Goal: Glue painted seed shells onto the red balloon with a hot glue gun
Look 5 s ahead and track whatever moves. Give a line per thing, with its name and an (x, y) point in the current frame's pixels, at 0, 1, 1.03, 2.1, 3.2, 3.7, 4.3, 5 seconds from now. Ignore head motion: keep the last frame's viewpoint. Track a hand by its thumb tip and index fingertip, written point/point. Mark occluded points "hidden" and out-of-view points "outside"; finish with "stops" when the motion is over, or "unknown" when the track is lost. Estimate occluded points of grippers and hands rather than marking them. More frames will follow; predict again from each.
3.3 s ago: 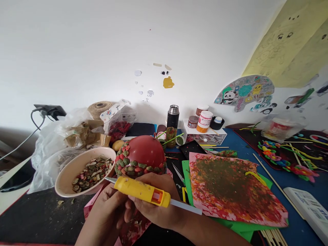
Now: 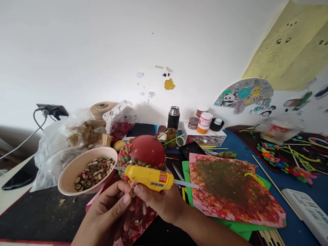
yellow hot glue gun: (149, 177) (153, 172) (152, 172) (156, 168) (157, 167) stops
painted seed shell: (132, 192) (136, 189) (136, 188) (122, 162) (124, 148) (129, 146) (132, 151) (131, 152)
left hand: (132, 190)/(127, 196) (135, 185)/(132, 196) (135, 185)/(133, 194) (123, 161)/(115, 159) (124, 146)/(114, 144) (130, 144)/(122, 145) (134, 147)/(126, 149) (134, 151)/(124, 152)
right hand: (128, 191)/(124, 186) (131, 185)/(133, 188) (131, 184)/(133, 188) (145, 173)/(139, 186) (151, 170)/(145, 184) (152, 167)/(144, 178) (152, 169)/(144, 178) (153, 169)/(148, 181)

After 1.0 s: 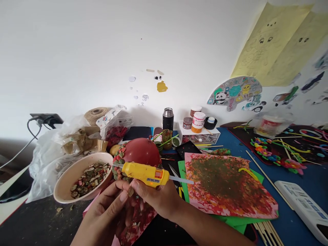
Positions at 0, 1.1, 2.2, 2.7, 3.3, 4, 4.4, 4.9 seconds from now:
yellow hot glue gun: (146, 174) (150, 169) (150, 168) (153, 167) (152, 169) stops
painted seed shell: (130, 191) (116, 167) (118, 152) (122, 151) (124, 155) (124, 156) (124, 158) (123, 159)
left hand: (128, 188)/(128, 197) (115, 166)/(109, 164) (117, 151)/(109, 149) (122, 149)/(115, 150) (127, 151)/(119, 154) (126, 155)/(117, 156) (123, 158)/(118, 157) (121, 158)/(117, 157)
right hand: (123, 188)/(128, 191) (137, 176)/(135, 189) (142, 173)/(139, 186) (144, 169)/(138, 181) (143, 171)/(138, 180) (144, 171)/(142, 184) (142, 174)/(145, 184) (144, 176)/(145, 184)

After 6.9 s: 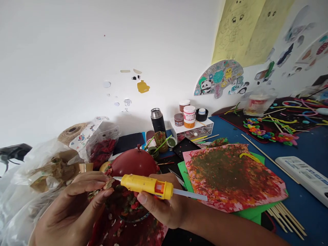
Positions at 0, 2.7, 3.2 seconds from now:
yellow hot glue gun: (147, 186) (155, 171) (150, 175)
painted seed shell: (109, 184) (99, 185) hidden
left hand: (112, 184)/(101, 189) (91, 190)/(89, 188) (101, 199)/(102, 190)
right hand: (133, 198)/(136, 203) (146, 175)/(144, 190) (139, 181)/(138, 191)

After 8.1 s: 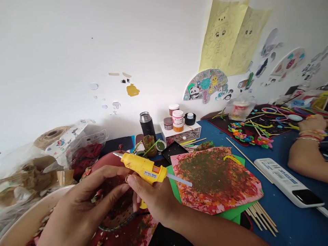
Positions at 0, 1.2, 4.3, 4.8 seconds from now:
yellow hot glue gun: (143, 168) (134, 189) (143, 193) (139, 206)
painted seed shell: (128, 179) (84, 179) hidden hidden
left hand: (128, 186)/(126, 175) (79, 182)/(75, 177) outside outside
right hand: (120, 177)/(123, 188) (112, 203)/(123, 213) (116, 206)/(123, 220) (113, 220)/(121, 237)

